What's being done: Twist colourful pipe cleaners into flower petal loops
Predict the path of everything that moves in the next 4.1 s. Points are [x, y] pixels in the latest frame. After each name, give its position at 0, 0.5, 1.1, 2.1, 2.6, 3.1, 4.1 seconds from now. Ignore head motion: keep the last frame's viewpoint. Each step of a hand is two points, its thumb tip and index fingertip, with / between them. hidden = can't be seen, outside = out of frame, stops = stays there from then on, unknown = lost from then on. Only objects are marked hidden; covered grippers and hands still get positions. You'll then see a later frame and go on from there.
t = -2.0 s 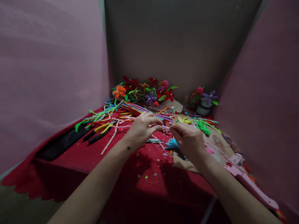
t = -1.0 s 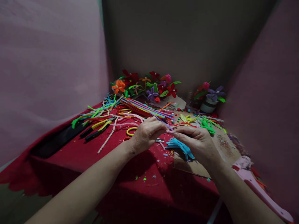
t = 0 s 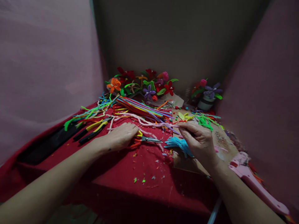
scissors with red and yellow handles: [143, 139] [149, 128] [156, 130] [156, 135] [156, 139] [156, 140] [155, 133]
pink pipe cleaner: [177, 126] [178, 124] [180, 125] [178, 129] [178, 133] [178, 136] [177, 132]
left hand: [136, 138]/[134, 138] [139, 132]/[140, 131] [144, 131]/[146, 133] [147, 137]/[146, 139] [151, 141]/[148, 144] [150, 142]/[148, 144] [147, 135]/[148, 138]
right hand: [181, 130]/[176, 129] [183, 128]/[178, 127] [183, 127]/[179, 129] [181, 130]/[176, 131] [180, 134]/[176, 137] [180, 138]/[175, 141] [179, 133]/[176, 135]

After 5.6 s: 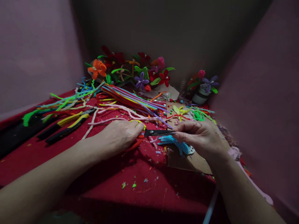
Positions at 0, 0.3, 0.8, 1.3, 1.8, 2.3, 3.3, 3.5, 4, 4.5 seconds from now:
pink pipe cleaner: [174, 131] [174, 131] [173, 129] [172, 128] [172, 128] [173, 128] [172, 130] [172, 130] [172, 131] [166, 134]
right hand: [174, 135]/[175, 137] [173, 136]/[175, 137] [174, 132]/[174, 132] [175, 131]/[174, 131] [175, 130]/[173, 130] [175, 130]/[175, 130] [174, 132]/[177, 135] [174, 132]/[176, 136] [174, 133]/[175, 136] [171, 136]/[172, 139]

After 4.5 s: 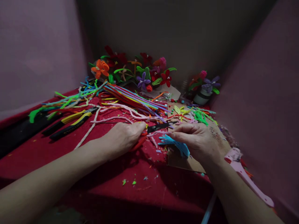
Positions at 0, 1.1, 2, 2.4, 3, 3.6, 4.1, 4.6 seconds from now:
scissors with red and yellow handles: [149, 130] [155, 128] [150, 128] [151, 130] [151, 130] [151, 131] [151, 131] [149, 120]
pink pipe cleaner: [166, 133] [178, 127] [198, 103] [201, 104] [193, 109] [193, 116] [190, 119] [185, 118]
left hand: [140, 133]/[139, 136] [146, 137]/[144, 140] [141, 134]/[140, 135] [139, 134]/[140, 137] [137, 133]/[139, 136] [138, 134]/[140, 137] [136, 133]/[139, 137] [154, 134]/[151, 132]
right hand: [171, 134]/[172, 138] [174, 132]/[172, 126] [181, 118]/[179, 120] [183, 118]/[181, 122] [181, 120]/[182, 123] [181, 124]/[183, 123] [180, 125]/[182, 124] [179, 125]/[181, 125]

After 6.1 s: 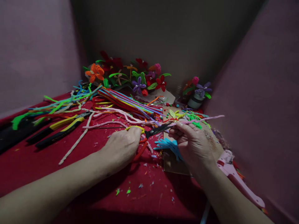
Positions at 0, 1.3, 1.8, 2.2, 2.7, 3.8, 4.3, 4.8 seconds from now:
pink pipe cleaner: [192, 121] [192, 122] [190, 122] [190, 123] [188, 124] [207, 115] stops

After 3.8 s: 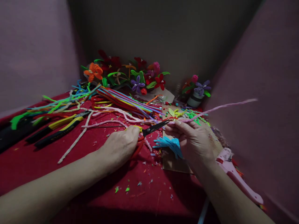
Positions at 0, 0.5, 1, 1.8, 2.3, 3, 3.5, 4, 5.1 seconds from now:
scissors with red and yellow handles: [145, 133] [146, 134] [146, 135] [143, 126] [143, 128] [151, 132] [148, 129] [146, 133] [147, 134]
pink pipe cleaner: [206, 113] [205, 114] [204, 113] [195, 117] [178, 123] [174, 128] [171, 125] [195, 118] [198, 110]
left hand: [136, 138]/[134, 141] [132, 139]/[134, 143] [132, 139]/[135, 143] [141, 136]/[138, 137] [154, 138]/[148, 142] [155, 147]/[149, 149] [153, 141]/[149, 145] [131, 136]/[134, 139] [134, 139]/[135, 144]
right hand: [177, 121]/[176, 123] [173, 124]/[174, 124] [173, 124]/[174, 125] [174, 124]/[175, 125] [162, 133]/[161, 135] [156, 140]/[157, 146] [158, 137]/[157, 141] [174, 122]/[173, 125] [172, 125]/[172, 130]

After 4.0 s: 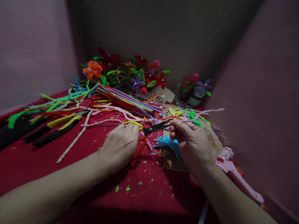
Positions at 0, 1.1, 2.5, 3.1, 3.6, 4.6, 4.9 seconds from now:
scissors with red and yellow handles: [146, 132] [147, 133] [143, 127] [146, 131] [147, 133] stops
pink pipe cleaner: [196, 117] [200, 108] [176, 128] [198, 128] [199, 126] [195, 126] [195, 126]
left hand: [131, 135]/[134, 138] [134, 138]/[135, 143] [153, 141]/[144, 155] [138, 135]/[137, 136] [132, 137]/[133, 140] [134, 137]/[134, 142] [132, 136]/[134, 140]
right hand: [175, 121]/[174, 124] [173, 124]/[172, 129] [161, 132]/[162, 135] [172, 125]/[171, 128] [174, 123]/[173, 127] [174, 126]/[172, 127] [174, 126]/[173, 127]

